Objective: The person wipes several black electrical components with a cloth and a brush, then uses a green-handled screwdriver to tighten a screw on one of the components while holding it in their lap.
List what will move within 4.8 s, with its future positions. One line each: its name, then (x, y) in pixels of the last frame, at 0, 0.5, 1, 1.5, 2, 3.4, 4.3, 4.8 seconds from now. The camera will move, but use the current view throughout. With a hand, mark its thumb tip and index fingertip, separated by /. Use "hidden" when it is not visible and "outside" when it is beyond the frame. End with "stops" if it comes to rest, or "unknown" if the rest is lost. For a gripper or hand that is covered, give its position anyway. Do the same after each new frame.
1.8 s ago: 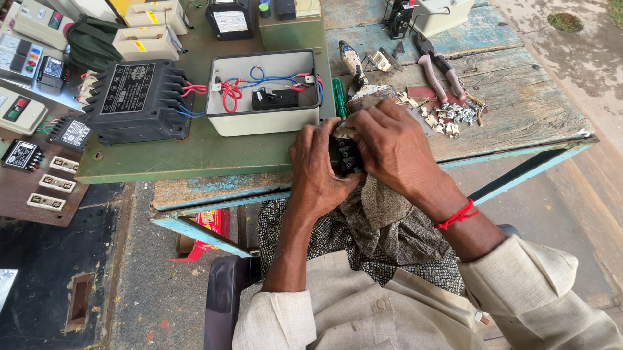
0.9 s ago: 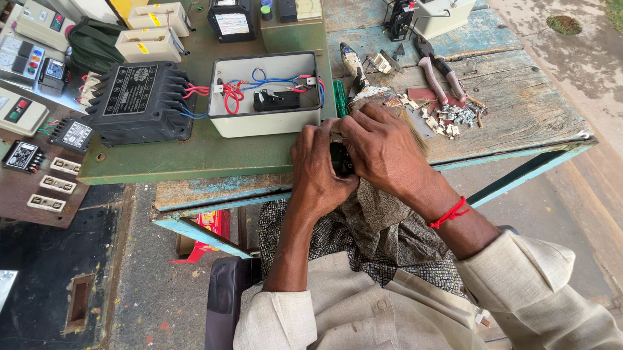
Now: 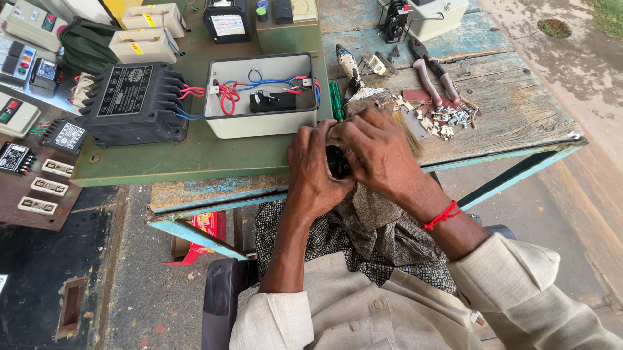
black electrical contactor block: (337, 160) (354, 147) (350, 145) (350, 143) (344, 145) (331, 134) (330, 146) (343, 136)
brown patterned cloth rag: (380, 219) (398, 181) (392, 180) (388, 190) (390, 194) (370, 202) (370, 212) (368, 206)
left hand: (353, 176)/(335, 122) (359, 178)/(334, 121) (353, 173)/(328, 120) (352, 152)/(341, 115) (330, 131)/(341, 118) (314, 113)/(332, 111) (307, 129)/(333, 126) (349, 160)/(345, 121)
right hand: (349, 151)/(342, 135) (409, 108)/(414, 103) (405, 118)/(409, 103) (381, 123)/(374, 131) (367, 145)/(377, 127) (360, 160)/(356, 127) (369, 159)/(361, 132) (371, 147)/(377, 132)

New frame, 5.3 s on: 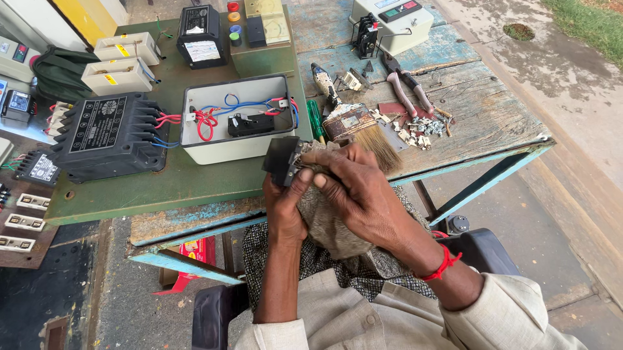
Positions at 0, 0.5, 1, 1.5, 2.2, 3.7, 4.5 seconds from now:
black electrical contactor block: (284, 159) (256, 161) (261, 160) (264, 155) (269, 148) (284, 160) (282, 162)
brown patterned cloth rag: (333, 219) (322, 213) (316, 215) (316, 214) (312, 215) (316, 222) (316, 221)
green-handled screwdriver: (317, 126) (317, 126) (324, 127) (386, 82) (351, 151) (365, 139) (370, 149)
left hand: (305, 175)/(299, 153) (277, 172)/(265, 152) (278, 171)/(269, 150) (279, 170)/(264, 145) (278, 159)/(278, 152) (294, 169)/(284, 151) (291, 172)/(281, 155)
right hand: (316, 183)/(310, 157) (326, 148)/(336, 148) (334, 141)/(340, 150) (370, 98)/(361, 99) (311, 155)/(312, 145) (332, 139)/(318, 146) (330, 149)/(329, 152)

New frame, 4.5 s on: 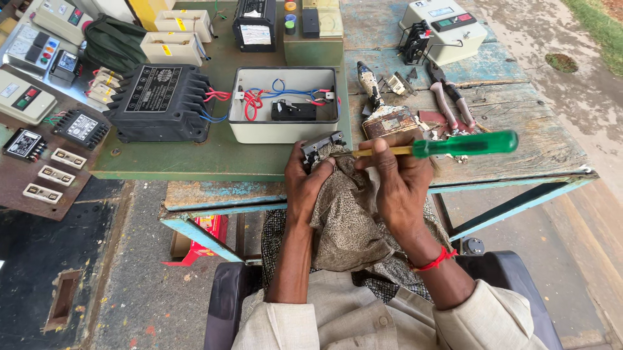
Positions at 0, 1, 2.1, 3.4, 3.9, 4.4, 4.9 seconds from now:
black electrical contactor block: (322, 151) (331, 154) (337, 157) (334, 157) stops
brown patterned cloth rag: (346, 214) (349, 227) (350, 231) stops
green-handled screwdriver: (421, 149) (409, 136) (405, 121) (426, 150) (419, 161) (418, 135) (419, 167)
left hand: (329, 162)/(321, 145) (337, 158)/(330, 144) (340, 165)/(335, 145) (337, 165)/(331, 143) (340, 168)/(333, 148) (339, 171)/(334, 149) (337, 169)/(329, 146)
right hand: (380, 143)/(377, 146) (364, 141)/(364, 147) (372, 137)/(370, 155) (387, 154)/(375, 158) (378, 162)/(369, 168) (384, 145)/(375, 161) (378, 164)/(367, 169)

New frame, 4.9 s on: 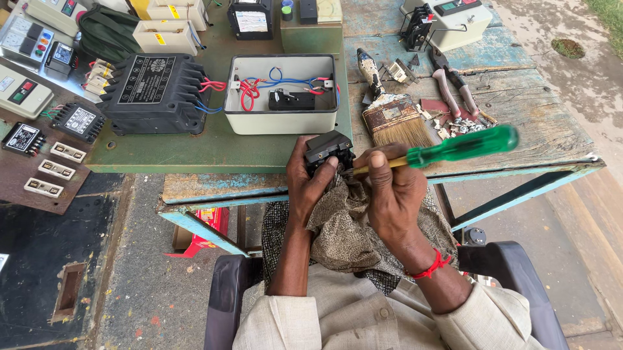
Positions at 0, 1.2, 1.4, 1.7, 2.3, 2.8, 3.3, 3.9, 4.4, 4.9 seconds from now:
green-handled screwdriver: (419, 157) (390, 177) (398, 139) (412, 127) (413, 128) (392, 167) (398, 159) (411, 168) (411, 162) (400, 186)
right hand: (376, 155)/(365, 161) (350, 174)/(351, 174) (362, 152)/(359, 162) (389, 131)/(375, 146) (384, 141)/(369, 158) (355, 170)/(349, 173) (358, 163)/(348, 176) (371, 167)/(363, 170) (373, 165)/(363, 170) (359, 181)/(358, 178)

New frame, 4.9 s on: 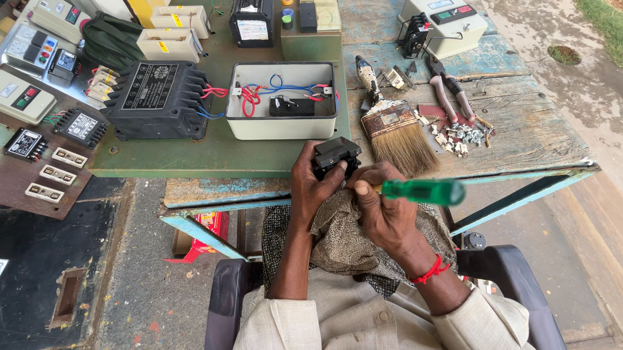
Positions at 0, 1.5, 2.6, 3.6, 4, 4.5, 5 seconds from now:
black electrical contactor block: (336, 157) (344, 155) (345, 155) (344, 155) (341, 154) (356, 157) (336, 150)
brown patterned cloth rag: (345, 233) (349, 234) (351, 231) (352, 235) (350, 235) (362, 230) (363, 216)
green-handled screwdriver: (397, 189) (383, 195) (405, 166) (380, 166) (371, 168) (421, 141) (503, 128)
left hand: (343, 164)/(334, 145) (352, 161)/(337, 142) (351, 162)/(338, 140) (356, 163)/(337, 141) (352, 160)/(337, 140) (361, 168)/(343, 144) (342, 156)/(332, 141)
right hand: (358, 184)/(356, 181) (350, 187)/(357, 187) (371, 169)/(364, 176) (349, 170)/(356, 177) (344, 170)/(351, 172) (395, 150)/(390, 158) (477, 130)/(453, 133)

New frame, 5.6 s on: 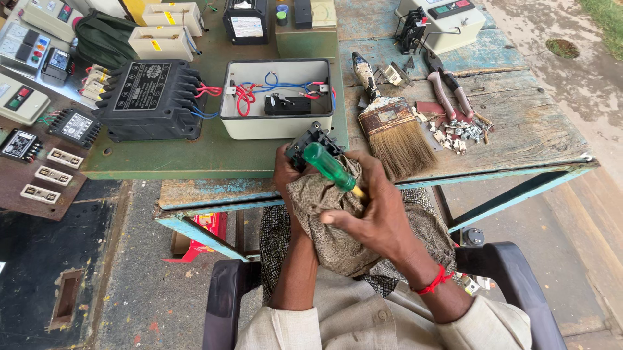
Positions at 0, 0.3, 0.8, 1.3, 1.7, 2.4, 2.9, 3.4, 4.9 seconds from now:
black electrical contactor block: (311, 146) (315, 148) (300, 156) (328, 146) (335, 148) (328, 155) (329, 160) (321, 161) (323, 161)
brown patterned cloth rag: (336, 222) (340, 223) (364, 199) (359, 209) (364, 210) (373, 201) (363, 210) (363, 210) (357, 216)
green-handled screwdriver: (346, 182) (348, 188) (428, 169) (365, 176) (364, 173) (416, 147) (393, 157) (394, 148) (372, 147)
left hand: (322, 150)/(308, 149) (314, 150)/(304, 150) (294, 147)/(283, 143) (342, 162)/(324, 144) (344, 170)/(332, 147) (337, 168)/(328, 145) (345, 170)/(329, 151) (331, 171)/(321, 149) (334, 170)/(322, 153)
right hand: (321, 210)/(348, 156) (336, 200)/(342, 172) (380, 182)/(391, 154) (372, 178)/(377, 145) (378, 166)/(385, 137) (389, 157)/(381, 137) (375, 166)/(373, 160) (373, 167)/(379, 165) (359, 179)/(361, 171)

